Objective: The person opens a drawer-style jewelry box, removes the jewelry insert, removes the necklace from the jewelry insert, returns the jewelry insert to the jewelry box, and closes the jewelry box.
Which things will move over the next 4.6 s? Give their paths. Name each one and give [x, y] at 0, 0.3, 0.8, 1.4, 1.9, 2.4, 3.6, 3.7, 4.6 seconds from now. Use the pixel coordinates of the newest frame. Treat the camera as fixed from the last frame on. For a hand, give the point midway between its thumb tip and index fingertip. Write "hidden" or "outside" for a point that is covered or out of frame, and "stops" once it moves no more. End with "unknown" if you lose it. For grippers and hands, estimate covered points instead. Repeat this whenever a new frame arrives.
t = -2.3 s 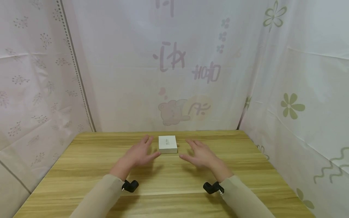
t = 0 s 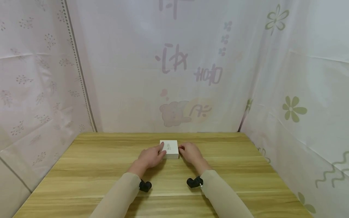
right hand: [184, 150] [184, 150] [185, 150] [185, 150] [186, 150] [188, 150] [190, 151] stops

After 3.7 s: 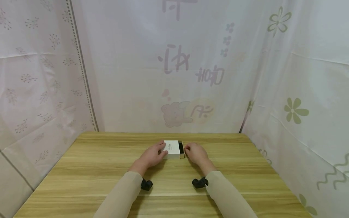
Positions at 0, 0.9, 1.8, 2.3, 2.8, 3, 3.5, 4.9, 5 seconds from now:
right hand: [191, 151] [193, 150] [195, 150] [197, 151] [199, 151] [199, 151] [200, 151] [195, 143] [194, 144]

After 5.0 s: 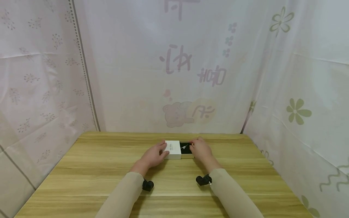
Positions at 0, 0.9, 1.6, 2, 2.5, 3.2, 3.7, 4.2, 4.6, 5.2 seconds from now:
black square jewelry insert: [186, 148] [186, 148] [186, 148] [186, 148] [186, 147] [186, 147] [187, 146] [189, 145] [190, 141] [190, 136]
silver pendant necklace: [184, 147] [184, 147] [185, 147] [185, 146] [185, 146] [185, 147] [185, 146] [187, 145] [189, 140] [189, 135]
right hand: [195, 144] [195, 148] [195, 146] [196, 145] [196, 142] [196, 146] [197, 145] [200, 143] [201, 139] [202, 134]

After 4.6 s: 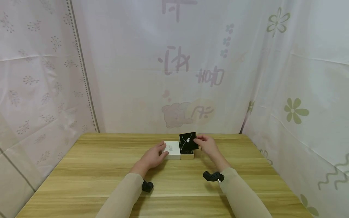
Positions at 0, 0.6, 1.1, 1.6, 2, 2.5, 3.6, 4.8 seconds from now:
black square jewelry insert: [189, 142] [188, 136] [188, 133] [187, 129] [185, 127] [180, 125] [173, 129] [173, 131]
silver pendant necklace: [188, 140] [187, 135] [186, 132] [186, 128] [184, 127] [179, 125] [173, 129] [172, 131]
left hand: [173, 148] [173, 148] [173, 148] [173, 148] [173, 148] [173, 148] [171, 145] [165, 125]
right hand: [200, 139] [200, 134] [200, 130] [200, 127] [198, 124] [194, 123] [188, 127] [187, 129]

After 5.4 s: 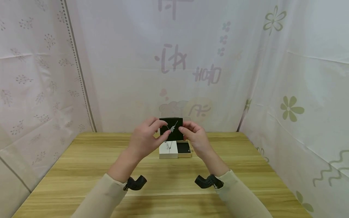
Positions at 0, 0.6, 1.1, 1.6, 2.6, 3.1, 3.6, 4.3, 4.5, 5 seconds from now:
left hand: [174, 129] [180, 134] [178, 132] [178, 132] [180, 130] [178, 132] [178, 130] [176, 126] stops

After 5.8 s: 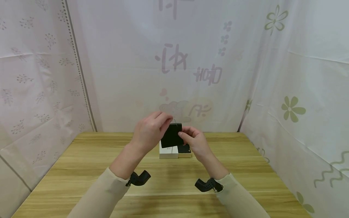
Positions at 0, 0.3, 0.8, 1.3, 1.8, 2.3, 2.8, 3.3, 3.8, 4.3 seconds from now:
silver pendant necklace: [174, 120] [173, 117] [169, 114] [164, 112] [158, 110] [152, 107] [144, 109] [138, 111] [139, 116] [141, 122]
left hand: [177, 120] [176, 116] [172, 109] [165, 102] [158, 97] [151, 95] [145, 94] [142, 95] [143, 102] [141, 110]

